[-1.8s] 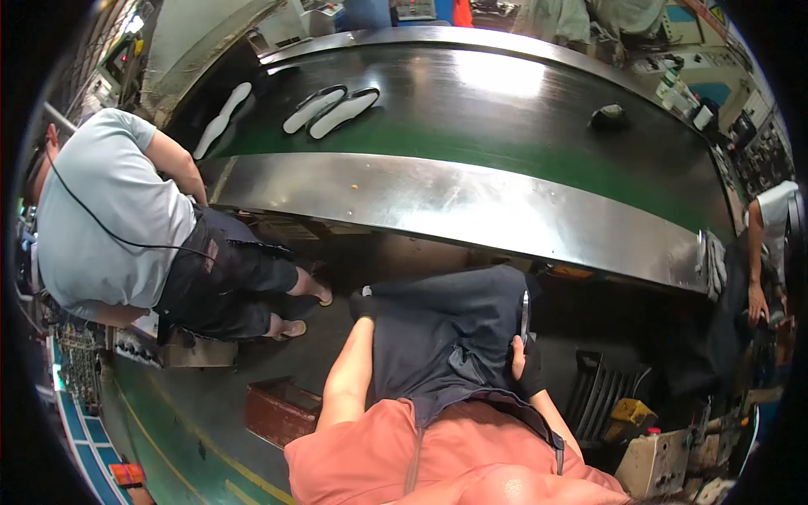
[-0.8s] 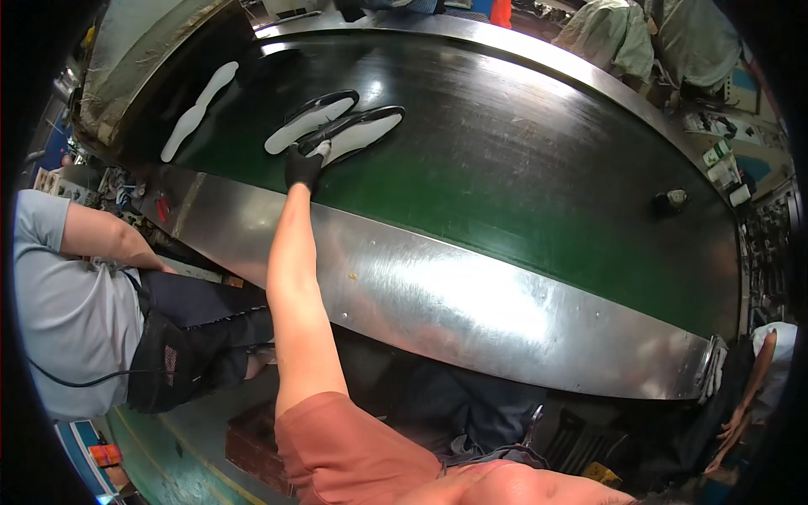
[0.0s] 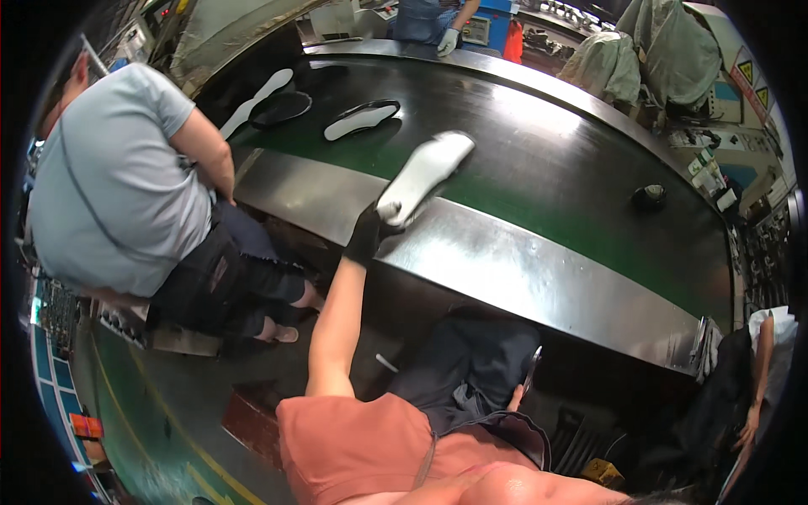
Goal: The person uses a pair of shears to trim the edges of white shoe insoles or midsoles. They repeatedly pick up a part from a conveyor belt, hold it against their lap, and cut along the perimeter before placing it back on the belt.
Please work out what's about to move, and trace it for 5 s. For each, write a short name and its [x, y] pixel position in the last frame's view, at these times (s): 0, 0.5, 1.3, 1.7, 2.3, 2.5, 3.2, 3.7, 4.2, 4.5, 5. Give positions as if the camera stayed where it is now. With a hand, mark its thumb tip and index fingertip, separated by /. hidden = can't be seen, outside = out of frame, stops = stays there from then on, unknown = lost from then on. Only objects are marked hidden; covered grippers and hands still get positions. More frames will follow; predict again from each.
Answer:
metal shears (pincer-like tool): [533, 369] [516, 382] [532, 379] [532, 371] [505, 370] [503, 375] [480, 408] [487, 393] [495, 376] [507, 358] [511, 360]
black shoe with white insole: [424, 177] [465, 398] [519, 379] [513, 379] [494, 378] [496, 377] [499, 389] [479, 413] [478, 368] [484, 370] [485, 368]
left hand: [393, 207]/[399, 199] [476, 382]/[475, 358] [524, 335]/[531, 344] [522, 329]/[530, 344] [514, 330]/[518, 341] [504, 331]/[513, 337] [463, 375]/[494, 370] [465, 413]/[481, 395] [464, 337]/[481, 341] [490, 350]/[474, 332] [479, 389]/[457, 356]
right hand: [518, 382]/[512, 389] [507, 406]/[496, 412] [540, 401]/[515, 405] [544, 390]/[518, 396] [494, 390]/[487, 395] [505, 394]/[487, 392] [483, 441]/[485, 437] [488, 464]/[498, 453] [494, 415]/[493, 411] [509, 367]/[498, 384] [514, 372]/[496, 381]

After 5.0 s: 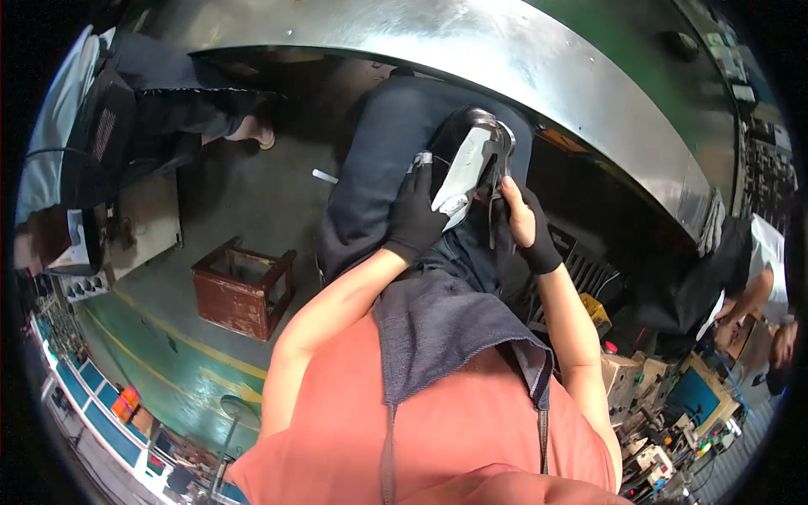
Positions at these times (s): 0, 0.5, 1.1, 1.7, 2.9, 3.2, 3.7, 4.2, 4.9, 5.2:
metal shears (pincer-like tool): [500, 162] [489, 185] [483, 179] [494, 183] [473, 211] [499, 230] [464, 210] [467, 194] [481, 198] [471, 195]
black shoe with white insole: [463, 170] [471, 170] [467, 165] [463, 173] [462, 190] [438, 179] [483, 169] [460, 151] [467, 164] [472, 170]
left hand: [457, 202]/[423, 156] [461, 199]/[432, 156] [459, 210]/[430, 158] [466, 178]/[435, 133] [424, 250]/[407, 192] [457, 163]/[433, 110] [454, 229]/[438, 181] [442, 182]/[425, 147] [432, 161]/[443, 155] [438, 166]/[447, 160]
right hand: [506, 178]/[481, 191] [505, 205]/[520, 212] [502, 191]/[523, 180] [517, 208]/[540, 204] [478, 237]/[477, 238] [499, 257]/[498, 269] [482, 229]/[500, 227] [487, 209]/[505, 209] [498, 219]/[499, 232] [489, 215]/[508, 215]

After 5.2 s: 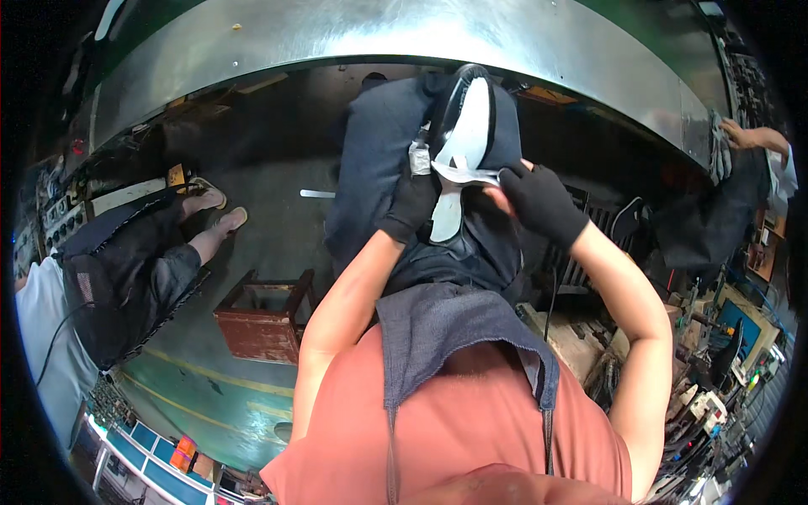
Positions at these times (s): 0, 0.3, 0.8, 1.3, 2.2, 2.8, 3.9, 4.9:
metal shears (pincer-like tool): [466, 175] [495, 184] [510, 208] [524, 171] [491, 191] [504, 189] [487, 172] [457, 171]
black shoe with white insole: [462, 149] [458, 142] [460, 154] [453, 153] [430, 104] outside stops
black shoe with white insole: hidden hidden hidden hidden outside outside outside [465, 194]
left hand: [425, 154]/[433, 146] [440, 157]/[425, 124] [446, 154]/[439, 134] [438, 150]/[439, 140] [458, 80]/[452, 67] [405, 53]/[412, 43] outside [445, 91]/[473, 113]
right hand: [489, 193]/[509, 187] [522, 204]/[541, 194] [528, 228]/[538, 232] [538, 197]/[540, 213] [497, 214]/[490, 234] [508, 206]/[501, 229] [491, 189]/[484, 219] [478, 204]/[442, 210]

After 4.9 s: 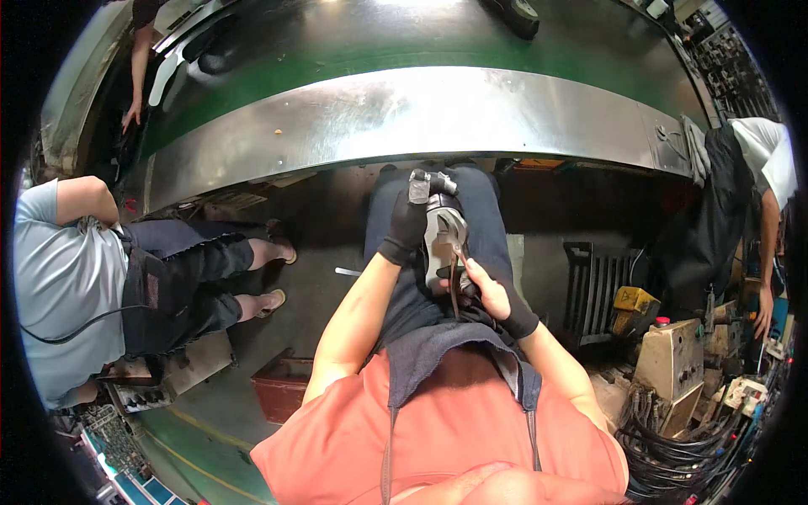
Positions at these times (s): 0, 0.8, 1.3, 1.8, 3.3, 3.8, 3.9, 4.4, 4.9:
metal shears (pincer-like tool): [452, 237] [464, 234] [439, 215] [447, 209] [482, 213] [468, 243] [468, 244] [471, 241] [461, 259]
black shoe with white insole: [443, 242] [453, 239] [437, 227] [437, 229] [447, 237] [453, 226] [457, 222] [448, 214] [452, 227]
left hand: [428, 178]/[452, 191] [433, 188]/[455, 190] [413, 166]/[439, 177] [408, 170]/[437, 175] [431, 224]/[422, 215] [465, 258]/[425, 230] [467, 258]/[427, 229] [442, 222]/[421, 203] [457, 278]/[421, 239]
right hand: [470, 259]/[445, 269] [480, 250]/[461, 264] [444, 237]/[441, 252] [460, 219]/[435, 235] [491, 232]/[483, 258] [482, 253]/[495, 261] [481, 255]/[502, 254] [490, 243]/[503, 260] [480, 277]/[491, 272]

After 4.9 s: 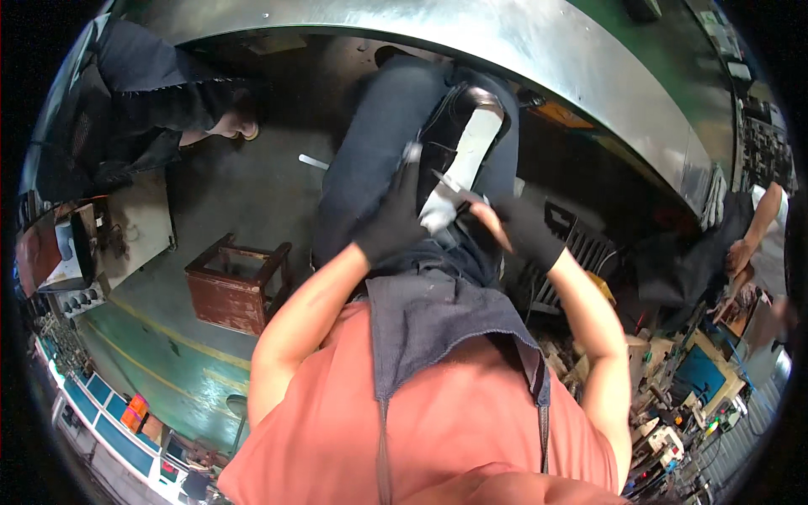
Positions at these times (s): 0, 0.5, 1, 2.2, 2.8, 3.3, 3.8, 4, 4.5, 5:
metal shears (pincer-like tool): [457, 191] [464, 226] [464, 210] [469, 197] [416, 219] [473, 172] [412, 242] [493, 182] [500, 144] [482, 174]
black shoe with white insole: [465, 151] [466, 156] [453, 167] [469, 146] [452, 136] [463, 143] [461, 140] [448, 144] [457, 148] [450, 145]
left hand: [444, 210]/[414, 150] [442, 204]/[424, 174] [407, 236]/[388, 175] [439, 173]/[412, 136] [408, 148]/[412, 123] [441, 145]/[439, 127] [464, 180]/[450, 117] [442, 145]/[444, 123] [465, 147]/[458, 126] [460, 171]/[449, 117]
right hand: [476, 221]/[486, 217] [474, 249]/[488, 251] [470, 234]/[478, 239] [487, 209]/[505, 200] [447, 233]/[463, 217] [485, 195]/[497, 197] [459, 241]/[484, 219] [510, 202]/[521, 208] [516, 181]/[521, 185] [489, 208]/[481, 209]

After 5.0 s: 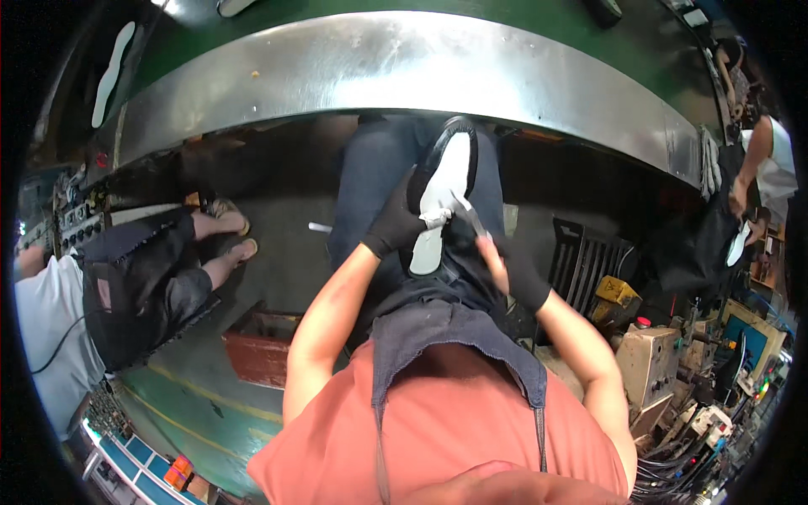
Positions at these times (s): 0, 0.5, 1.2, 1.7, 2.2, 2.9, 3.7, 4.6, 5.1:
metal shears (pincer-like tool): [468, 213] [461, 240] [456, 233] [452, 232] [451, 224] [488, 224] [430, 177] [433, 180] [461, 321]
black shoe with white insole: [443, 189] [482, 12] outside outside outside outside outside outside hidden
black shoe with white insole: [235, 6] [235, 6] [235, 6] outside outside [443, 199] [440, 216] [430, 190] [368, 225]
left hand: [447, 216]/[428, 168] outside [379, 132]/[392, 126] outside outside [417, 156]/[417, 131] [399, 112]/[436, 131] [401, 121]/[426, 132] [369, 248]/[406, 209]
right hand: [478, 244]/[475, 245] [470, 262]/[464, 248] [467, 253]/[458, 265] [469, 247]/[463, 263] [469, 244]/[463, 262] [498, 235]/[463, 251] [448, 193]/[433, 225] [442, 205]/[431, 230] [457, 328]/[468, 312]

